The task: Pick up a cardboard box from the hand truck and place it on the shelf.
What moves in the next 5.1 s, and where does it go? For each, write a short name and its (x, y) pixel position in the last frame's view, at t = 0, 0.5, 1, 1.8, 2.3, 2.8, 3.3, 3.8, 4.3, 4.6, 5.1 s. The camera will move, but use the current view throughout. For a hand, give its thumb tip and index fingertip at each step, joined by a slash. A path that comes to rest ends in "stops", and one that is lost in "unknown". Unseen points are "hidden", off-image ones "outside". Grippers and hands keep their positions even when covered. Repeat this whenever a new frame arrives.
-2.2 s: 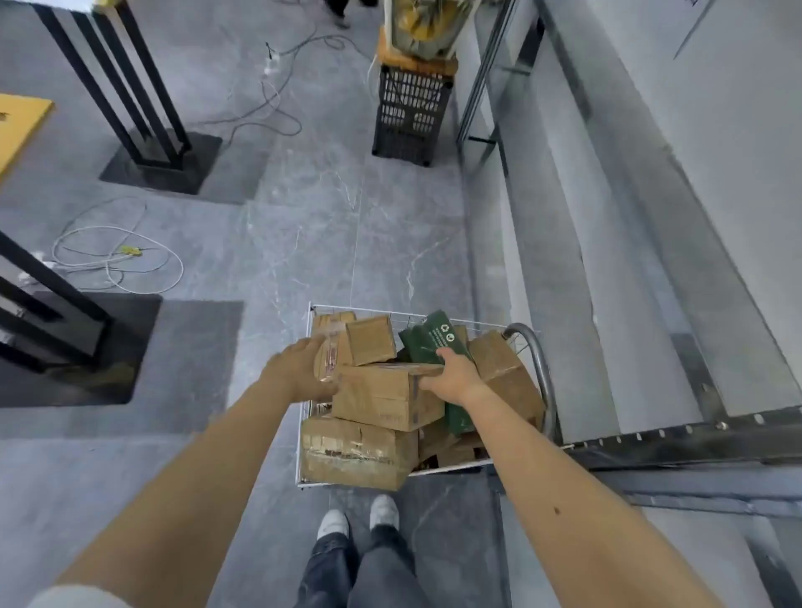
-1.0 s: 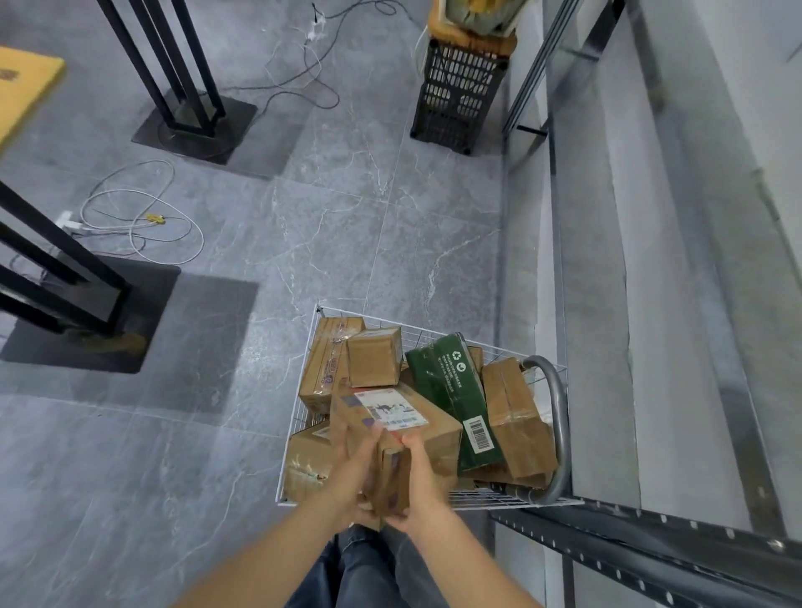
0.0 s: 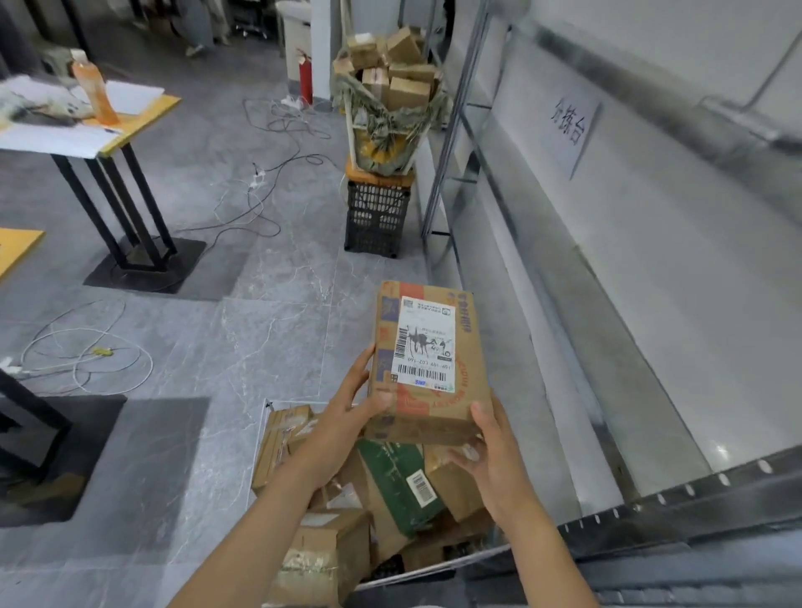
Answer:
cardboard box with red and blue printed tape: (426, 361) (500, 411) outside hidden hidden hidden hidden hidden hidden hidden hidden
left hand: (398, 389)/(380, 341) (447, 443)/(452, 369) outside unknown
right hand: (466, 400)/(462, 380) (537, 490)/(563, 444) outside unknown

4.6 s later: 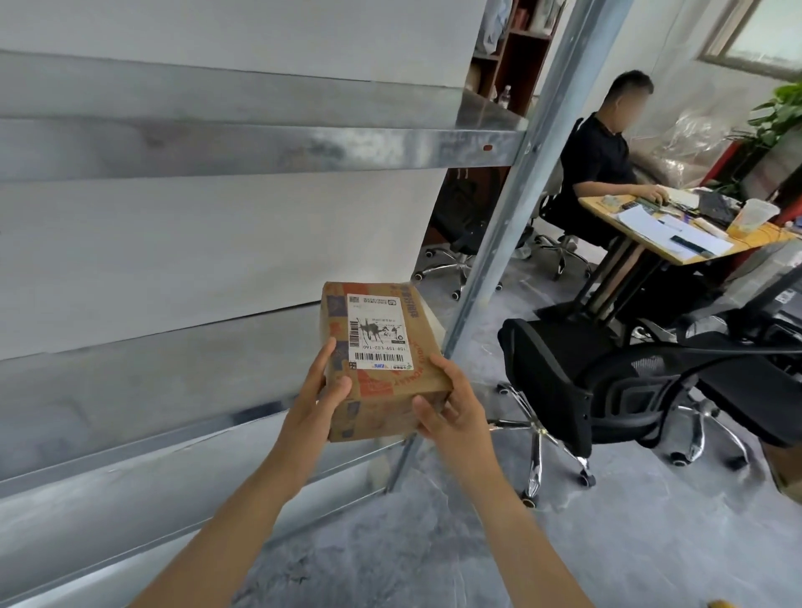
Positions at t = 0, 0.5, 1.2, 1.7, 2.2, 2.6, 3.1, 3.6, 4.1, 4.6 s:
cardboard box with red and blue printed tape: (380, 357) (398, 346) (410, 328) (403, 313) (397, 305) (397, 305) hidden hidden hidden hidden
left hand: (350, 371)/(335, 333) (376, 357)/(363, 329) (400, 352)/(379, 336) (390, 328)/(372, 324) (237, 410)/(188, 390) outside unknown
right hand: (411, 394)/(427, 357) (431, 371)/(437, 342) (446, 355)/(447, 324) (447, 332)/(437, 306) (347, 346)/(330, 320) (152, 474)/(130, 446) outside unknown

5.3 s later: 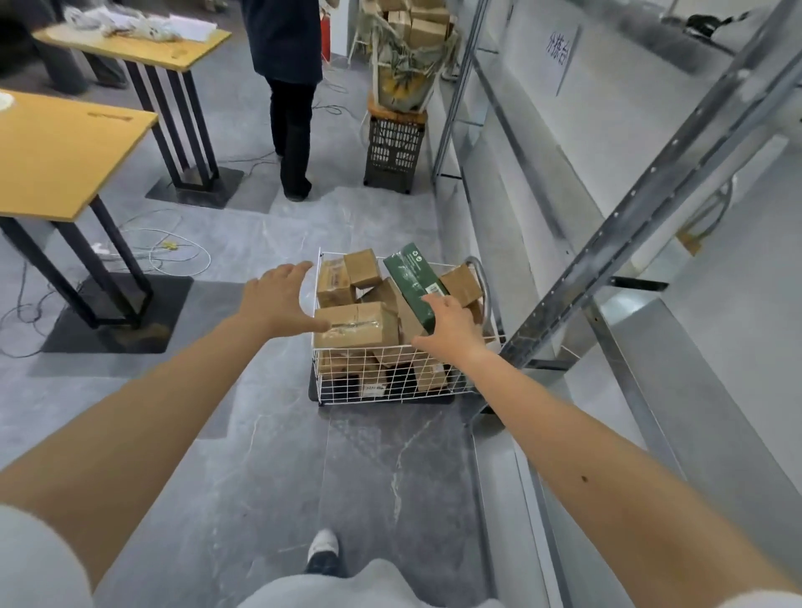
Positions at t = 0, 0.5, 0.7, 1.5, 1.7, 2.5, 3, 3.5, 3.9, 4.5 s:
narrow cardboard box marked 7022: (461, 287) (461, 287) (461, 287) (456, 272) (456, 277) (457, 228) (450, 196) (436, 184) (467, 213) (556, 294)
left hand: (331, 321)/(309, 257) (342, 287)/(327, 239) (358, 267)/(343, 230) (396, 267)/(377, 244) (395, 257)/(370, 240) (447, 211)/(432, 215) (441, 191)/(432, 193) (423, 185)/(419, 177) (446, 205)/(450, 196) (523, 286)/(545, 269)
right hand: (415, 338)/(424, 303) (416, 302)/(428, 274) (435, 284)/(438, 270) (443, 278)/(465, 251) (441, 284)/(460, 260) (439, 246)/(456, 207) (442, 222)/(449, 183) (446, 184)/(449, 173) (469, 220)/(475, 206) (546, 308)/(565, 295)

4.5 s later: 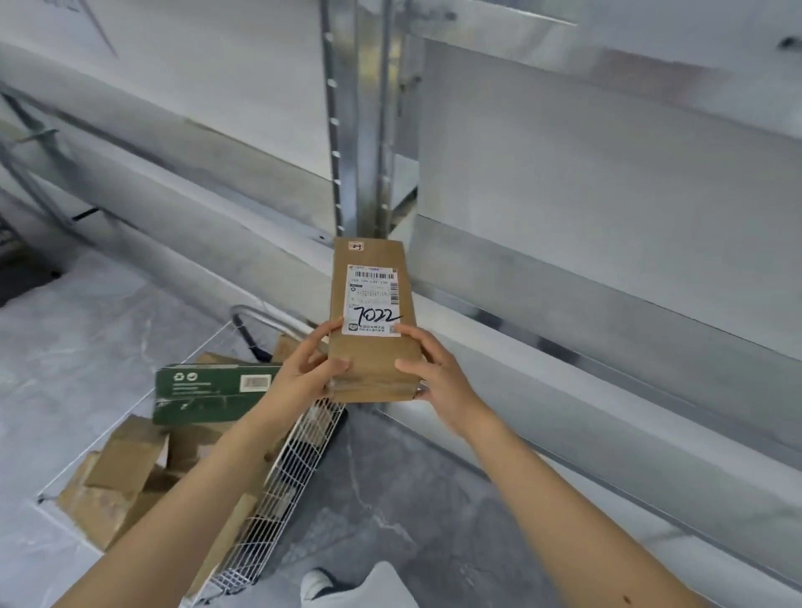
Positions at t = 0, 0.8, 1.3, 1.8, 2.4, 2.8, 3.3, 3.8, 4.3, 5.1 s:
narrow cardboard box marked 7022: (372, 320) outside outside outside outside outside outside outside outside outside
left hand: (353, 364)/(348, 320) outside outside outside outside outside outside outside outside outside
right hand: (393, 360)/(390, 326) outside outside outside outside outside outside outside outside outside

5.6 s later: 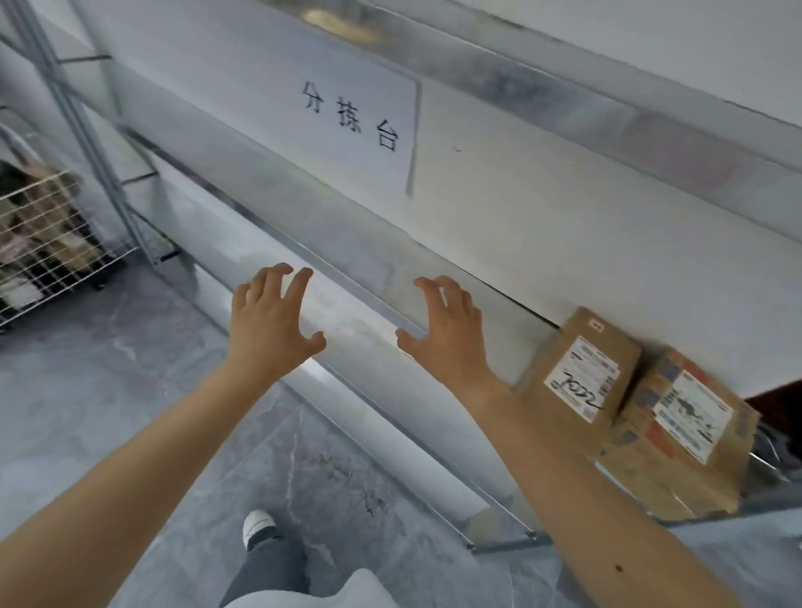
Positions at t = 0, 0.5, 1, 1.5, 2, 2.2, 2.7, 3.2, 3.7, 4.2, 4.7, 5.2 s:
left hand: (318, 337)/(303, 273) (132, 280)/(89, 220) outside outside outside outside outside outside outside outside outside outside
right hand: (400, 333)/(417, 287) (220, 251)/(220, 207) (57, 216)/(43, 175) outside outside outside outside outside outside outside outside outside

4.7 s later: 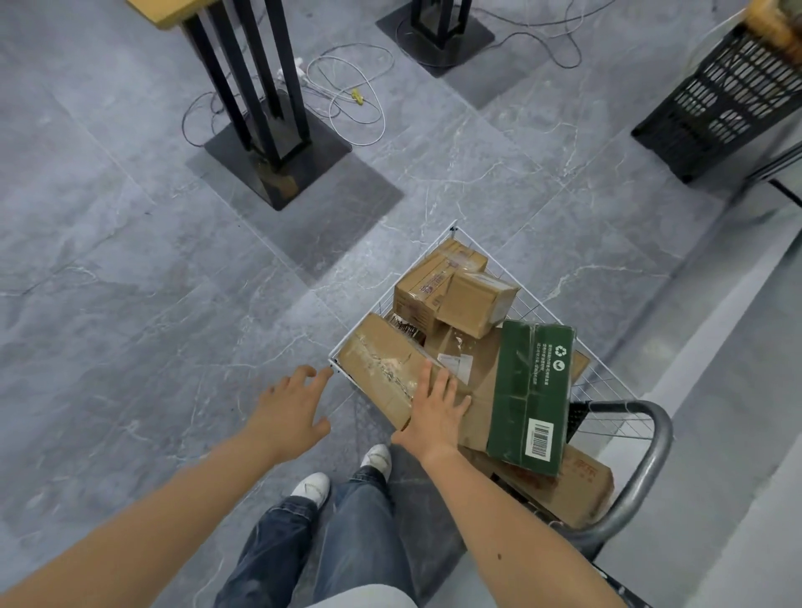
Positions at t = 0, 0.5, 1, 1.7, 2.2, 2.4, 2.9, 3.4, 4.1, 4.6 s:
wide plain cardboard box with white label: (393, 370) (407, 345) (442, 329) outside hidden hidden hidden hidden hidden hidden
left hand: (333, 413)/(331, 363) (384, 335)/(383, 355) (417, 319)/(404, 313) outside unknown
right hand: (386, 431)/(431, 359) (358, 428)/(408, 336) (361, 400)/(442, 348) outside unknown

